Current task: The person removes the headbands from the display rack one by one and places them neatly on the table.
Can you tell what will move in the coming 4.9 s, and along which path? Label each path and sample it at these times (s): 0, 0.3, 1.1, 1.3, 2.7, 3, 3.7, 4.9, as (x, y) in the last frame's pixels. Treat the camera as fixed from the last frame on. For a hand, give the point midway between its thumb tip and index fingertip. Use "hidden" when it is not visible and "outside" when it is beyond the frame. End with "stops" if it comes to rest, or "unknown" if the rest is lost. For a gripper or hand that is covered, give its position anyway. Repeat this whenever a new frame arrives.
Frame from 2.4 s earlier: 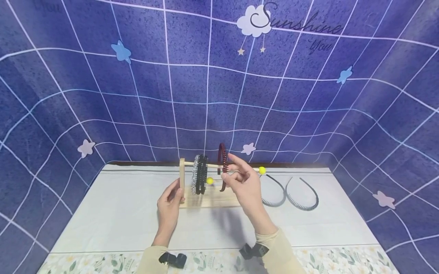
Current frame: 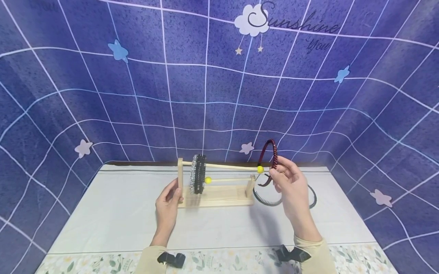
dark red toothed headband: (268, 161) (274, 164) (288, 172) (295, 172) (325, 181) (326, 184) (339, 186) (339, 190)
right hand: (268, 164) (275, 166) (289, 174) (292, 179) (324, 190) (325, 196) (335, 201) (340, 206)

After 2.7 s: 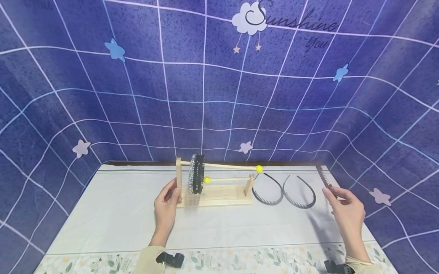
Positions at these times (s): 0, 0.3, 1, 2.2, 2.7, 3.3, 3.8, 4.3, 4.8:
dark red toothed headband: (324, 180) (325, 184) (338, 185) (338, 188) (336, 193) (334, 195) stops
right hand: (323, 189) (324, 195) (334, 200) (339, 205) (339, 208) (337, 211) (336, 208) (336, 204) (335, 200)

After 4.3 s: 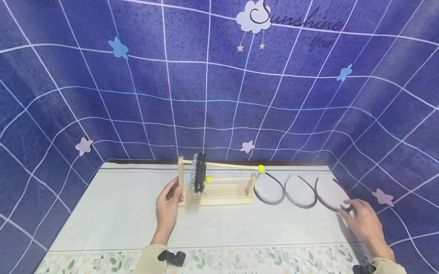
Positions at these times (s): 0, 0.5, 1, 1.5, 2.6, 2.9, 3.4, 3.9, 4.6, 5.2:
right hand: (338, 205) (337, 201) (339, 195) (329, 191) (297, 191) (289, 190) (270, 193) (249, 195) (229, 190) (216, 181)

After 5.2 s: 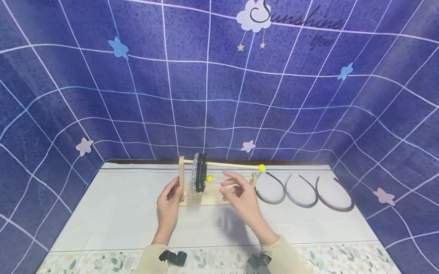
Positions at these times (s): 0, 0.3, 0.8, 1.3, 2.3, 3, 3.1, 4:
black toothed headband: (204, 173) (204, 173) (204, 173) (204, 172) (205, 172) (213, 168) (213, 167) (226, 162)
right hand: (217, 181) (212, 178) (203, 173) (200, 170) (201, 169) (208, 166) (209, 166) (224, 161)

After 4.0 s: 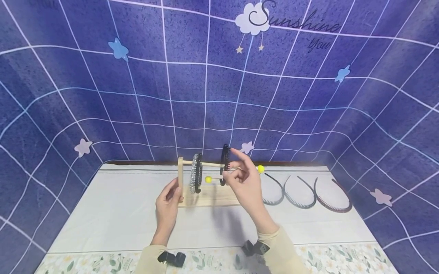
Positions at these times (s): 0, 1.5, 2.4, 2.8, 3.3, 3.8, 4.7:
black toothed headband: (225, 163) (254, 160) (271, 160) (275, 164) (280, 169) (282, 176) (285, 191)
right hand: (223, 162) (254, 159) (272, 161) (273, 168) (280, 177) (281, 182) (285, 194)

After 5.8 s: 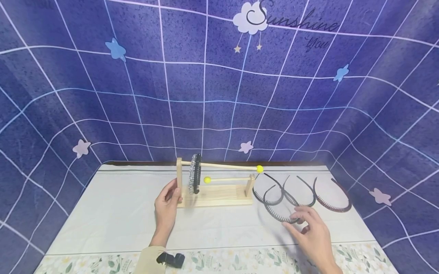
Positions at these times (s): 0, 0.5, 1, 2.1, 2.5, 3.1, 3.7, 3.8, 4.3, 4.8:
black toothed headband: (282, 204) (281, 208) (281, 215) (277, 230) stops
right hand: (283, 222) (283, 228) (283, 236) (279, 251) (280, 250) (279, 248) (280, 230) (280, 226) (272, 213) (258, 204)

